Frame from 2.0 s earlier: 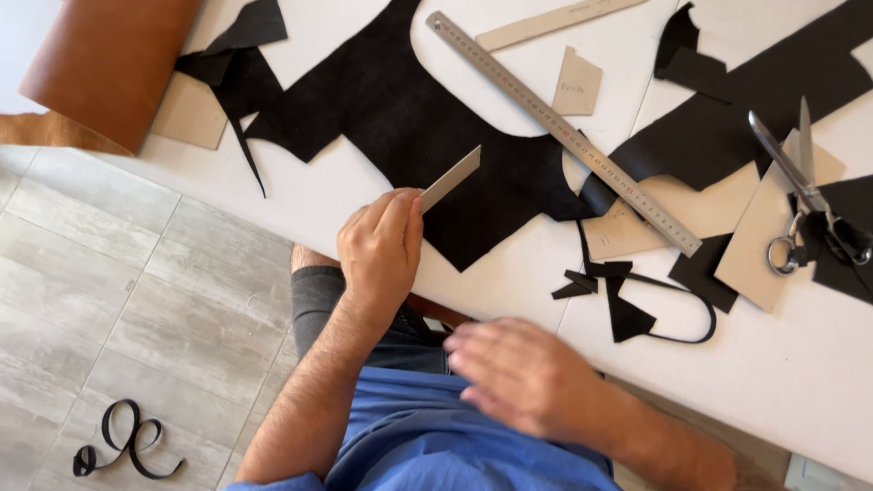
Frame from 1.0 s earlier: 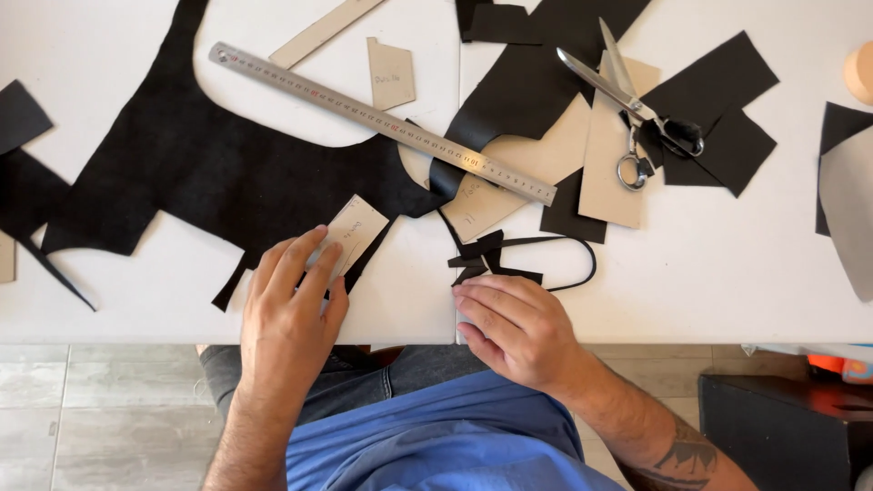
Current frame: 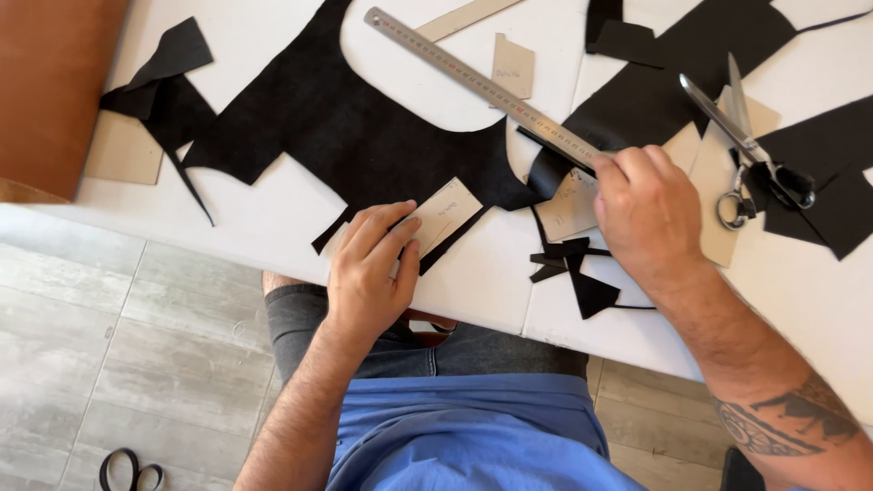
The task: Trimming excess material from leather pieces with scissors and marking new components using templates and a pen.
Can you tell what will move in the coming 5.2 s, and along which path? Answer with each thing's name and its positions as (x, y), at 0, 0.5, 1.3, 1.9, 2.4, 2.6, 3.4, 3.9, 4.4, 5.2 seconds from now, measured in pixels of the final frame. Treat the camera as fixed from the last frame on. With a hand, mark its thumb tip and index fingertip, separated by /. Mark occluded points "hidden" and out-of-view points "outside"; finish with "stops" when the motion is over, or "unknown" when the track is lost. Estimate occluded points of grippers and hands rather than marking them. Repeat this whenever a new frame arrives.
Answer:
rectangular cardboard template: (438, 220) (432, 220) (402, 199) (397, 196) (401, 191) (405, 192) (402, 198) (403, 198) (399, 193) (398, 192)
black pen with white end: (580, 165) (620, 177) (463, 158) (462, 128) (510, 112) (499, 134) (453, 138) (441, 138) (496, 145) (472, 134)
left hand: (415, 233)/(420, 220) (377, 227)/(402, 221) (341, 210)/(352, 203) (347, 209)/(354, 204) (410, 195)/(413, 204) (409, 198)/(414, 210) (413, 218)/(419, 229) (416, 218)/(422, 230) (407, 208)/(421, 211) (406, 207)/(420, 203)
right hand: (611, 180)/(601, 164) (594, 211)/(597, 208) (468, 192)/(451, 175) (454, 167)/(449, 163) (475, 158)/(469, 153) (468, 166)/(462, 169) (442, 162)/(437, 164) (432, 161)/(429, 163) (459, 158)/(462, 171) (448, 154)/(454, 170)

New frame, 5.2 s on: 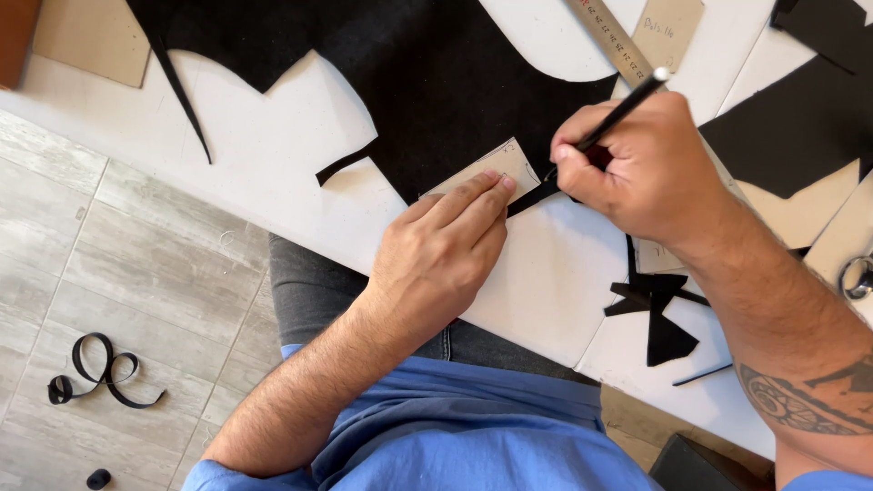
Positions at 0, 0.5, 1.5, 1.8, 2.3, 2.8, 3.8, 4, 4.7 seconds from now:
rectangular cardboard template: (482, 184) (481, 184) (477, 186) (478, 188) (476, 188) (476, 190) (442, 206) stops
black pen with white end: (604, 125) (596, 126) (593, 124) (595, 123) (593, 121) (585, 111) (483, 173) (487, 165) (488, 158)
left hand: (491, 211)/(505, 204) (491, 213)/(506, 206) (486, 223)/(497, 226) (506, 235)/(513, 190) (504, 241)/(513, 201) (494, 243)/(509, 211) (480, 261)/(494, 211) (481, 257)/(495, 214) (480, 255)/(496, 218)
right hand: (561, 146)/(559, 167) (546, 140)/(546, 152) (534, 122)/(537, 135) (533, 120)/(539, 136) (531, 118)/(534, 129) (523, 114)/(524, 131) (428, 175)/(428, 183) (430, 177)/(428, 184) (427, 170)/(432, 181)

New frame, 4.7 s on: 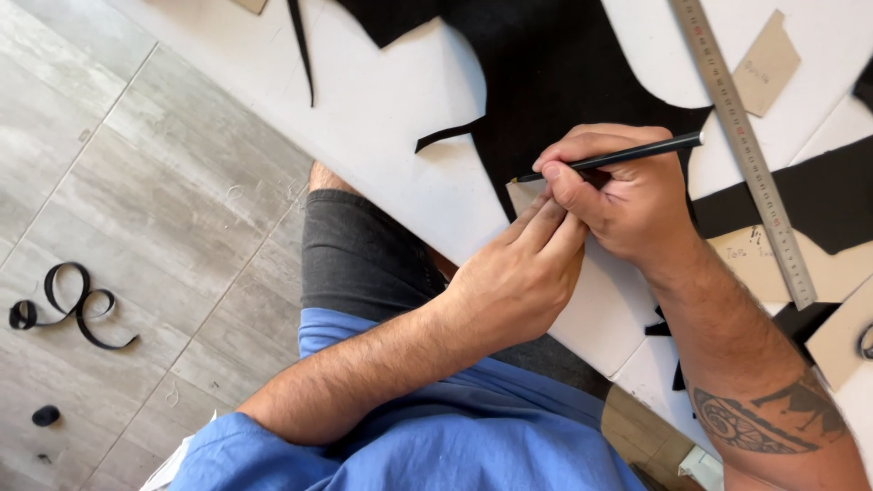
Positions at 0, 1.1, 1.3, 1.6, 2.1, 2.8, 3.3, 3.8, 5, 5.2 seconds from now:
rectangular cardboard template: (532, 194) (528, 194) (529, 196) (529, 194) (528, 195) (527, 197) (566, 188) stops
black pen with white end: (608, 158) (601, 178) (600, 181) (599, 180) (605, 179) (594, 190) (720, 141) (624, 243) (577, 249) (586, 248)
left hand: (564, 251)/(583, 219) (565, 256)/(580, 226) (564, 255)/(579, 227) (566, 255)/(581, 224) (566, 253)/(588, 215) (564, 254)/(581, 222) (576, 238)/(584, 218) (549, 203)/(540, 218) (539, 186)/(529, 209) (545, 190)/(528, 212)
right hand: (544, 158)/(540, 171) (534, 174)/(532, 183) (534, 177)/(531, 189) (530, 177)/(532, 188) (541, 167)/(536, 180) (529, 180)/(526, 190) (679, 116)/(659, 122) (582, 225)/(567, 235) (529, 222)/(528, 224) (540, 223)/(536, 225)

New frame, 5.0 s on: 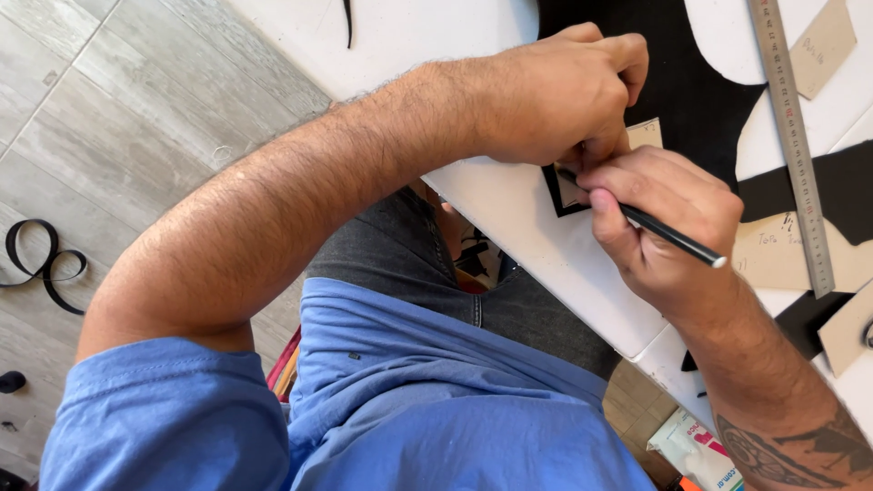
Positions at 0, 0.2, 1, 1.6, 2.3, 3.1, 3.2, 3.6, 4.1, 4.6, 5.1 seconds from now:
rectangular cardboard template: (610, 164) (612, 165) (610, 165) (610, 163) (614, 165) (622, 167) (623, 167) (634, 161) (675, 147) (676, 135) (673, 135)
black pen with white end: (642, 218) (650, 219) (663, 231) (672, 228) (743, 192) (745, 178) (771, 161) (781, 158) (826, 170) (796, 177) (826, 177)
left hand: (582, 154)/(569, 178) (588, 159)/(567, 182) (582, 161)/(567, 183) (586, 169)/(584, 190) (628, 184)/(573, 165) (610, 181)/(605, 179) (635, 178)/(579, 164) (585, 170)/(567, 186) (674, 161)/(659, 173) (677, 153)/(678, 158) (673, 152)/(677, 157)
right hand: (594, 186)/(584, 191) (605, 188)/(591, 192) (615, 197)/(598, 212) (623, 201)/(606, 217) (698, 165)/(665, 183) (703, 159)/(672, 179) (741, 139)/(703, 164) (747, 144)/(714, 169) (780, 165)/(764, 163) (750, 164)/(735, 167) (775, 154)/(755, 164)

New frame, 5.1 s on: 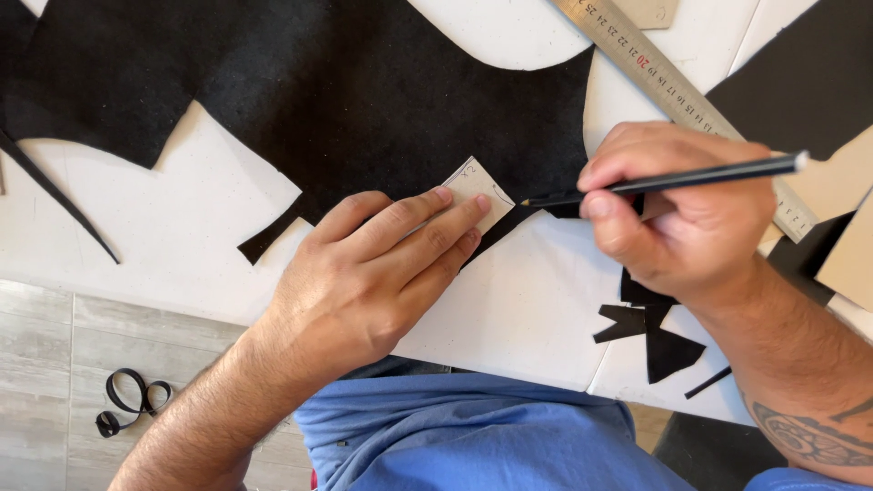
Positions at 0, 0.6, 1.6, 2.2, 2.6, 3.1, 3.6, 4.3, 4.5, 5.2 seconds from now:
rectangular cardboard template: (452, 214) (452, 214) (453, 217) (446, 226) (450, 233) (459, 240) (353, 182) (398, 182) (398, 186) (389, 207)
black pen with white end: (664, 181) (639, 188) (631, 236) (657, 206) (677, 147) (674, 130) (682, 123) (670, 119) (672, 120) (698, 116)
left hand: (451, 242)/(475, 228) (452, 243)/(473, 231) (452, 247)/(474, 230) (446, 258)/(474, 236) (449, 279)/(452, 231) (425, 270)/(460, 235) (338, 236)/(318, 191) (391, 220)/(376, 209) (392, 221)/(376, 215) (325, 204)/(360, 201)
right hand: (587, 179)/(584, 183) (569, 188)/(572, 189) (564, 216)/(569, 212) (594, 197)/(592, 191) (632, 150)/(611, 152) (628, 134)/(619, 133) (637, 130)/(623, 132) (621, 128)/(615, 126) (624, 127)/(618, 126) (655, 122)/(635, 127)

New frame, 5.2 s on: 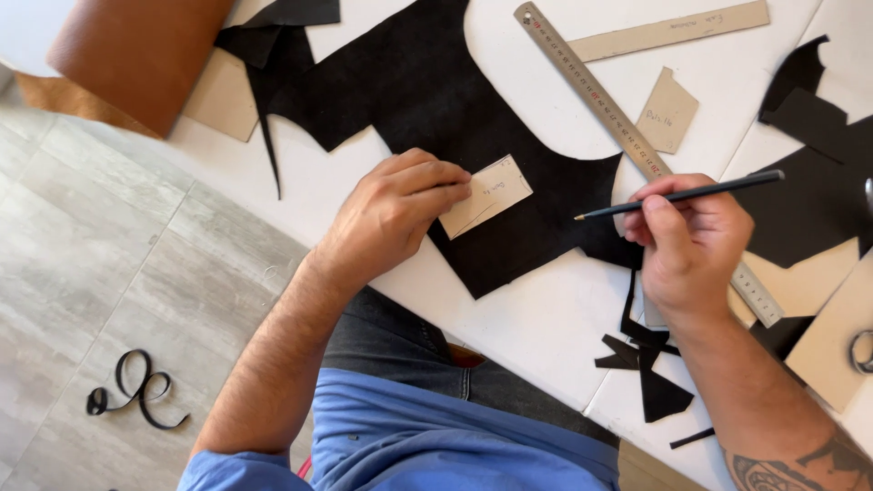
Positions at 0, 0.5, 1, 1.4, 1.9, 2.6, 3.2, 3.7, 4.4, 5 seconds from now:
black pen with white end: (679, 195) (602, 156) (601, 163) (598, 158) (572, 180) (531, 212) (520, 221) (525, 218) (611, 158) (569, 188)
right hand: (653, 194)/(641, 196) (576, 157)/(569, 171) (571, 162)/(568, 176) (565, 162)/(562, 171) (531, 188)/(530, 190) (485, 223)/(486, 216) (483, 230)/(480, 225) (488, 227)/(484, 224) (579, 156)/(576, 174) (534, 189)/(532, 196)

